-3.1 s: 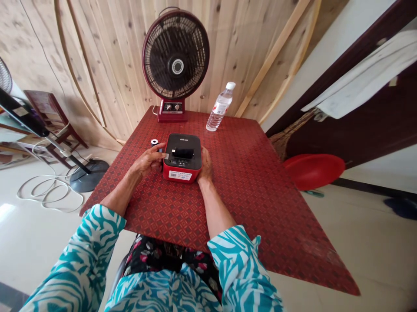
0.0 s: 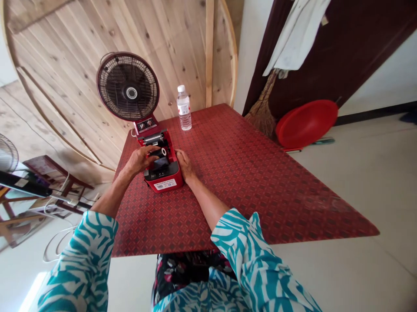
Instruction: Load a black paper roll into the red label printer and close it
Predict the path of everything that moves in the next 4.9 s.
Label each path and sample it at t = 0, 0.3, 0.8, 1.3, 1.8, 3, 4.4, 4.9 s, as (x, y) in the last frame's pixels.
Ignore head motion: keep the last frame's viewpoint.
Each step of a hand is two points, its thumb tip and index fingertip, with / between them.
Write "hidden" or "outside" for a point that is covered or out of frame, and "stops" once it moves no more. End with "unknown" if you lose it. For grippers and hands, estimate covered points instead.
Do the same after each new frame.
black paper roll: (158, 153) (127, 151) (135, 152) (139, 157) stops
black paper roll: (140, 167) (140, 167) (140, 167) (140, 167) (140, 168) hidden (161, 165) (161, 165)
left hand: (158, 159)/(161, 152) (132, 151)/(126, 140) (139, 155)/(133, 149) (140, 161)/(136, 150) (143, 172)/(140, 163) (162, 168)/(167, 166) (147, 176)/(152, 168) (147, 184)/(158, 175)
right hand: (177, 152)/(172, 151) (177, 152)/(173, 151) (179, 154)/(175, 152) (179, 154)/(175, 153) (179, 154)/(175, 153) (179, 158)/(176, 155) (182, 146)/(177, 143) (184, 142)/(177, 145)

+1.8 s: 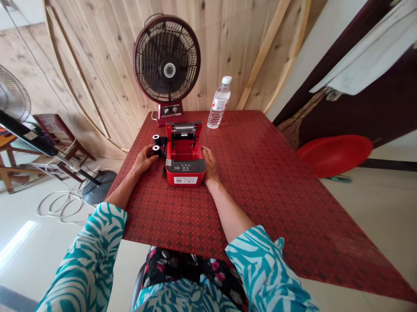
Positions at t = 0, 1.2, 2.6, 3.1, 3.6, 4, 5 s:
black paper roll: (156, 152) hidden (188, 156) stops
left hand: (158, 157)/(157, 146) (181, 158)/(186, 158) (166, 163)/(172, 156) (169, 172)/(180, 165) (157, 168)/(161, 152) (167, 167)/(173, 159) (170, 165)/(171, 154)
right hand: (204, 149)/(198, 146) (202, 153)/(198, 149) (212, 141)/(204, 137) (216, 138)/(204, 138) (213, 149)/(203, 152) (214, 153)/(204, 155) (208, 156)/(201, 152)

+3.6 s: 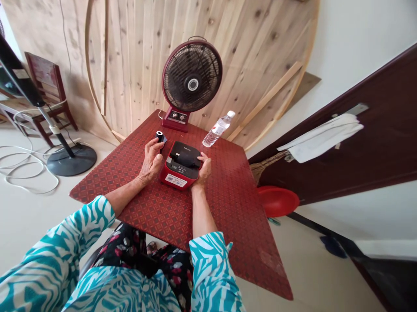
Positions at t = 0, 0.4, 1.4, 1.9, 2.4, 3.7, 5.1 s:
black paper roll: (187, 157) (187, 157) (187, 157) (187, 157) (187, 157) (193, 156) (167, 138)
left hand: (161, 157)/(166, 146) (167, 159)/(172, 155) (168, 159)/(170, 150) (168, 159)/(170, 151) (167, 160)/(169, 151) (183, 156)/(190, 155) (165, 143)/(163, 134)

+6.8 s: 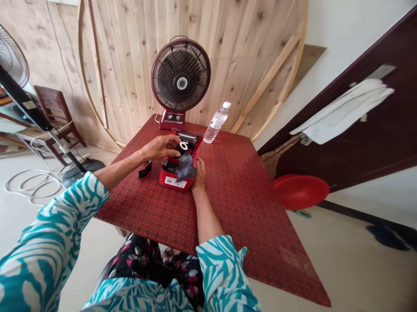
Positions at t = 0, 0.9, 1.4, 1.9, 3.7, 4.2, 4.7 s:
black paper roll: (181, 149) (183, 162) (180, 162) hidden hidden hidden (179, 164)
left hand: (181, 156)/(182, 147) (177, 160)/(180, 165) (180, 177)/(181, 169) (181, 178)/(177, 166) (166, 162)/(169, 153) stops

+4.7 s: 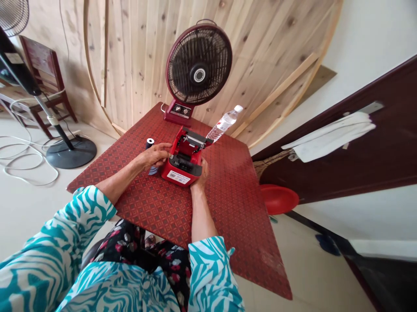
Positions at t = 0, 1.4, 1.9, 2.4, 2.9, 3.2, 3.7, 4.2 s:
black paper roll: (184, 159) (187, 153) (184, 153) (185, 130) (163, 134) (161, 137) stops
black paper roll: (150, 144) (150, 144) (150, 144) (150, 144) (150, 144) (150, 144) (151, 144) (158, 134)
left hand: (174, 156)/(176, 146) (178, 152)/(186, 158) (182, 152)/(190, 152) (182, 135)/(187, 122) (163, 138)/(162, 132) (161, 141)/(161, 131) (146, 144)/(150, 136) (158, 134)/(160, 129)

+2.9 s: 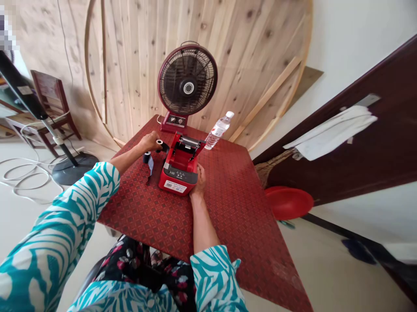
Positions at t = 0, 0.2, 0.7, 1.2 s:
black paper roll: (147, 158) (147, 158) (147, 156) (152, 147)
left hand: (160, 150)/(159, 143) (159, 153)/(158, 143) (143, 157)/(147, 148) (153, 146)/(155, 141)

